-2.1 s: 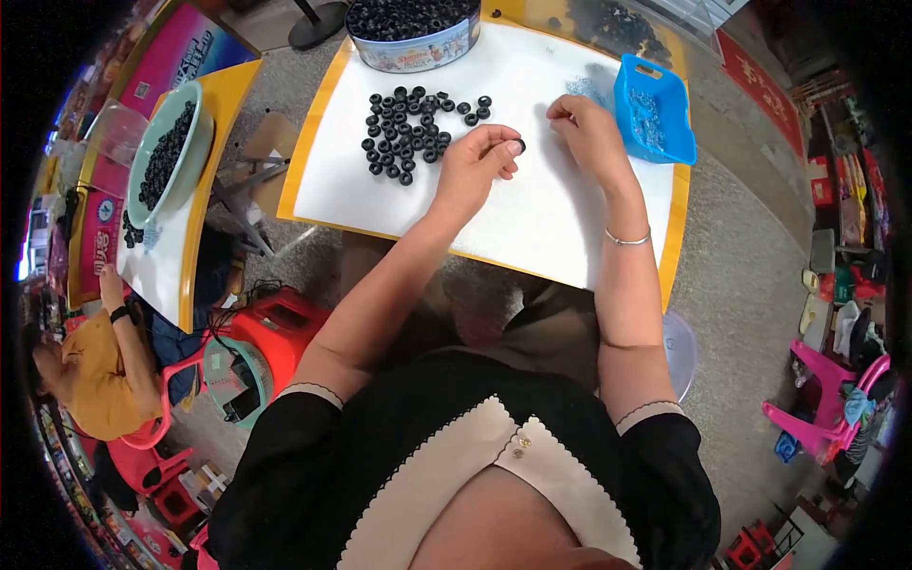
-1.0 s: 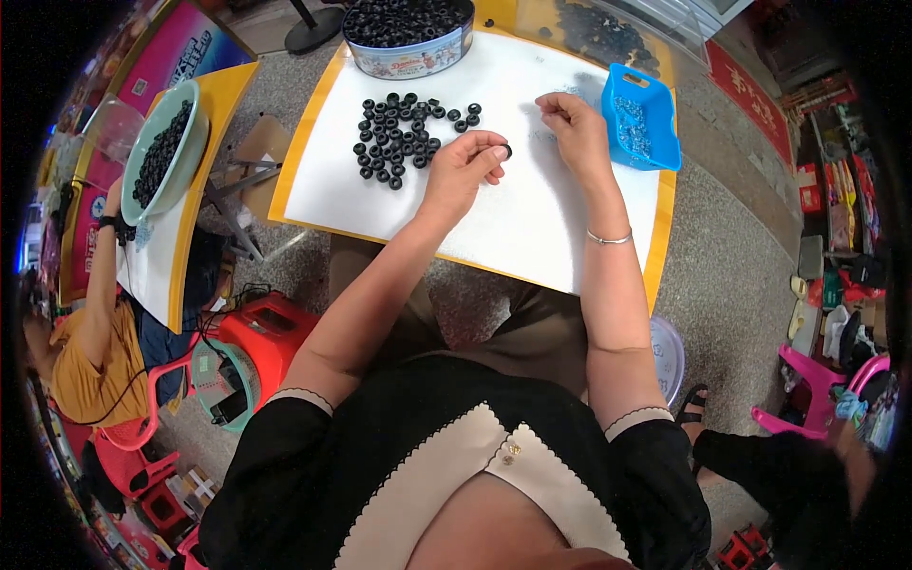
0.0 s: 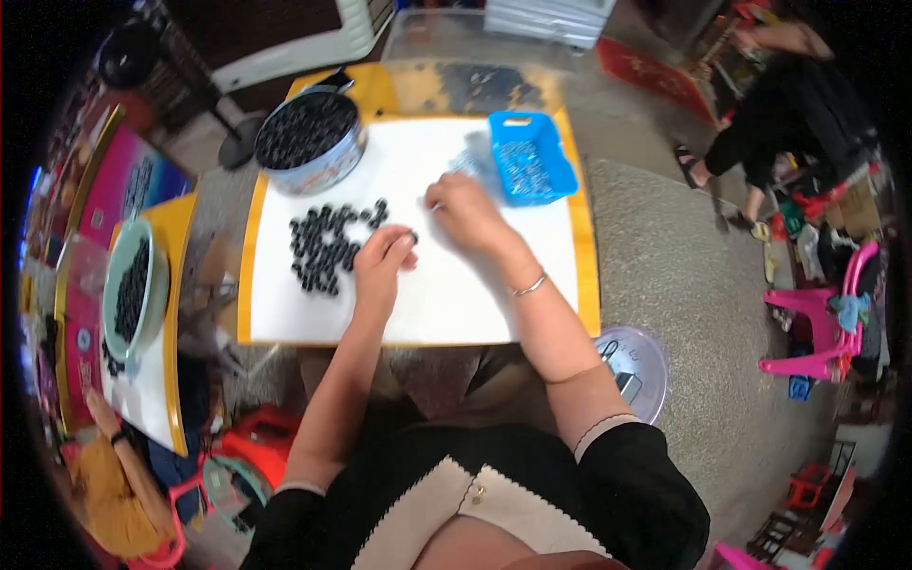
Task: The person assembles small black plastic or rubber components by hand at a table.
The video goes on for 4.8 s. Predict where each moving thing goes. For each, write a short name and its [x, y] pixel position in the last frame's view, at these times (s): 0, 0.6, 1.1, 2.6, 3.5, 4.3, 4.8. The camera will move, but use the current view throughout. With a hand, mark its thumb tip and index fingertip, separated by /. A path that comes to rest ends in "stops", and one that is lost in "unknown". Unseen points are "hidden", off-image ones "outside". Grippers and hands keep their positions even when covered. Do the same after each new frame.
black rubber ring: [413, 238] [397, 233] [399, 228] [425, 232] [424, 229] [428, 281] [431, 306]
small black plastic insert: hidden hidden hidden hidden hidden [433, 283] [440, 312]
left hand: [408, 240]/[411, 233] [392, 233]/[396, 224] [389, 229]/[400, 219] [416, 230]/[429, 223] [414, 226]/[426, 222] [415, 281]/[429, 266] [423, 306]/[431, 288]
right hand: [442, 206]/[435, 206] [411, 229]/[412, 224] [412, 218]/[417, 217] [366, 188]/[366, 181] [363, 190]/[363, 185] [445, 288]/[439, 279] [455, 314]/[452, 306]

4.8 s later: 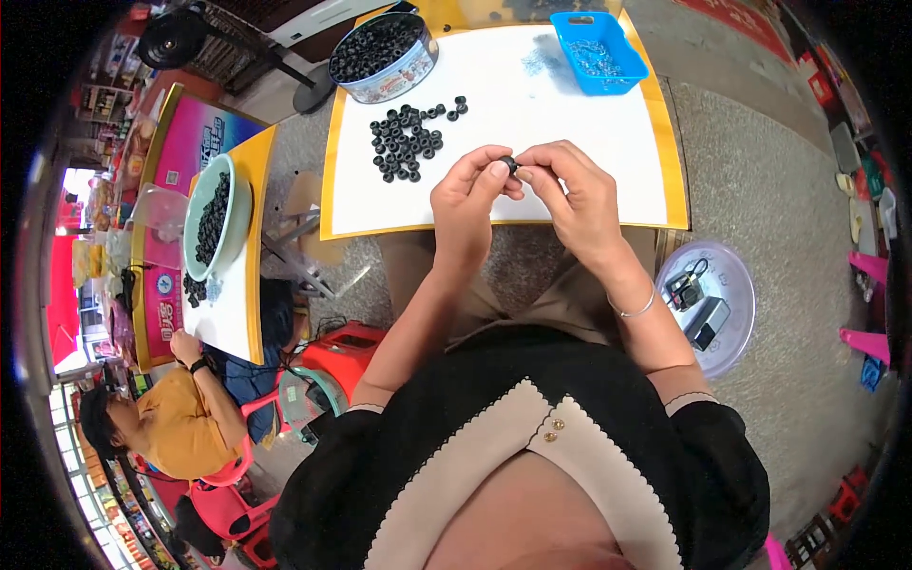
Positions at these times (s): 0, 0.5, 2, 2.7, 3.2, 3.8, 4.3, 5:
small black plastic insert: [516, 168] [518, 168] hidden hidden hidden hidden [503, 150] [512, 162]
left hand: [500, 167]/[508, 152] [499, 165]/[508, 151] [513, 195]/[532, 211] [525, 177]/[541, 195] [515, 186]/[534, 201] [506, 157]/[528, 170] [473, 143]/[514, 154] [483, 152]/[513, 149]
right hand: [531, 170]/[528, 161] [534, 175]/[531, 162] [519, 204]/[521, 194] [536, 180]/[520, 171] [527, 188]/[515, 180] [519, 145]/[493, 150] [511, 159]/[500, 134] [522, 169]/[498, 143]

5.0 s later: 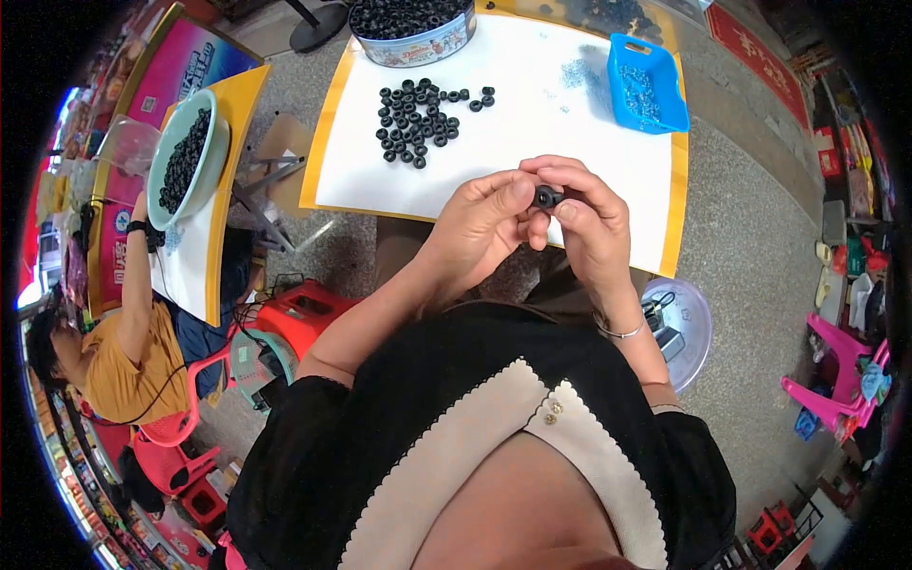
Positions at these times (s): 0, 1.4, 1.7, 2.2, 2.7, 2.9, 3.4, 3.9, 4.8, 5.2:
black rubber ring: [544, 197] outside hidden hidden hidden hidden hidden hidden hidden hidden
small black plastic insert: [547, 198] outside hidden hidden hidden hidden hidden hidden hidden hidden
black rubber ring: [475, 105] [475, 105] [475, 105] [475, 105] [475, 105] [475, 105] [475, 100] [476, 94] [512, 137] [522, 152]
small black plastic insert: [443, 95] [443, 95] [443, 95] [443, 95] [461, 85] [469, 81] [514, 143] stops
left hand: [523, 182]/[551, 183] [487, 171]/[499, 183] [457, 174]/[468, 184] [460, 183]/[472, 192] [461, 184]/[473, 193] [460, 186]/[472, 194] [478, 97]/[476, 89] [481, 101]/[478, 92] [502, 137]/[514, 128] [514, 152]/[526, 144]
right hand: [554, 207]/[538, 173] outside [533, 46]/[528, 39] [481, 119]/[473, 113] [454, 93]/[455, 89] [478, 80]/[478, 76] [527, 144]/[524, 136] [587, 126]/[586, 124] [549, 149]/[546, 145] [540, 154]/[546, 154]

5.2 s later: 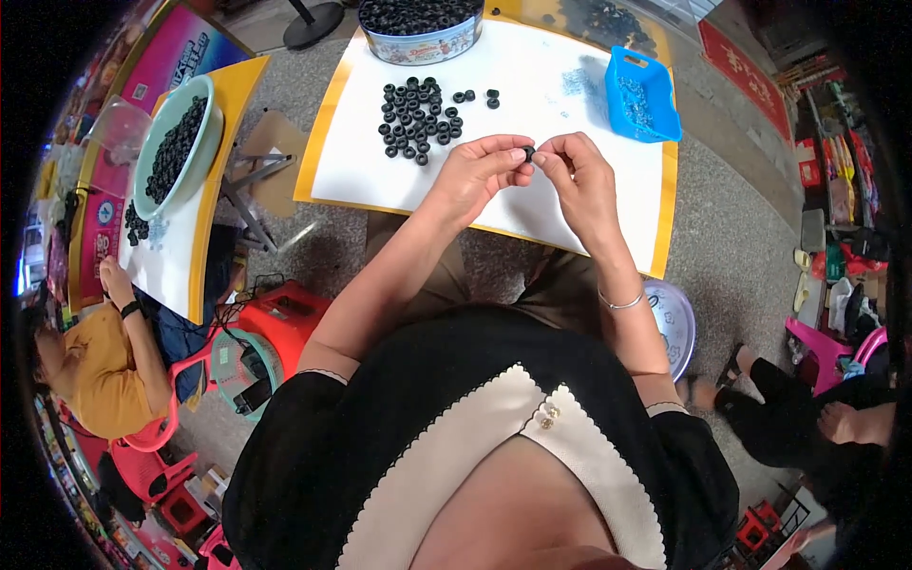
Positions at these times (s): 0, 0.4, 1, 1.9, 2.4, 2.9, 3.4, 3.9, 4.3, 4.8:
black rubber ring: [527, 152] [519, 162] [517, 180] [489, 161] [504, 166] [511, 167] [512, 167] [515, 174] stops
small black plastic insert: [515, 142] [515, 142] [515, 142] [518, 157] [517, 170] [522, 174] [530, 172] [530, 179] stops
left hand: [518, 153]/[530, 145] [507, 163]/[520, 153] [503, 178]/[517, 170] [476, 163]/[490, 154] [497, 170]/[507, 158] [503, 173]/[511, 157] [503, 171]/[514, 158] [507, 175]/[516, 163] [508, 179]/[517, 167] [513, 191]/[531, 190]
right hand: [544, 156]/[549, 156] [530, 165]/[536, 162] [525, 178]/[531, 177] [523, 162]/[523, 151] [520, 177]/[523, 168] [522, 183]/[526, 167] [537, 182]/[531, 163] [539, 185]/[534, 170] [532, 190]/[531, 176] [521, 205]/[527, 188]

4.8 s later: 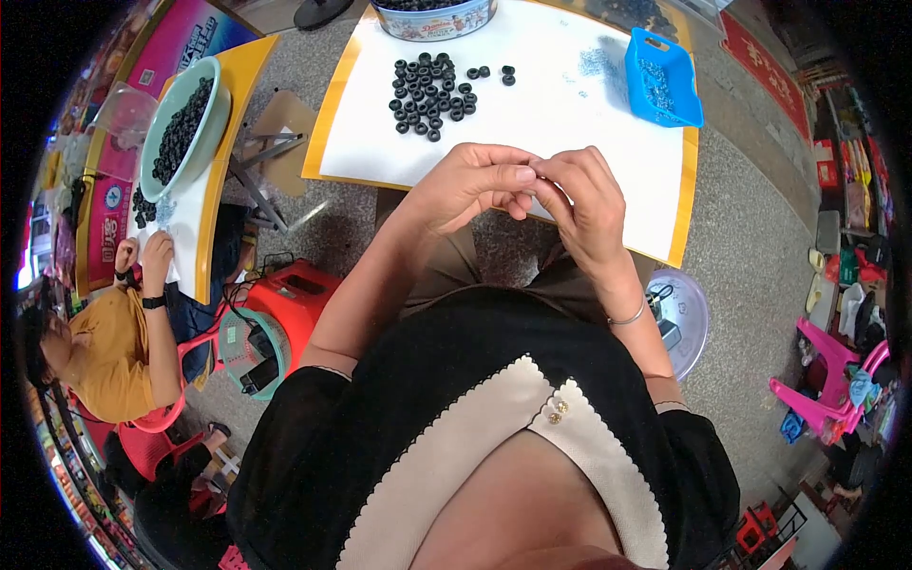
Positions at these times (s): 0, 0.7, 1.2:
left hand: [527, 168]/[547, 169] [518, 155]/[540, 151] [519, 155]/[533, 149]
right hand: [536, 183]/[542, 165] [555, 171]/[555, 155] [555, 168]/[555, 159]

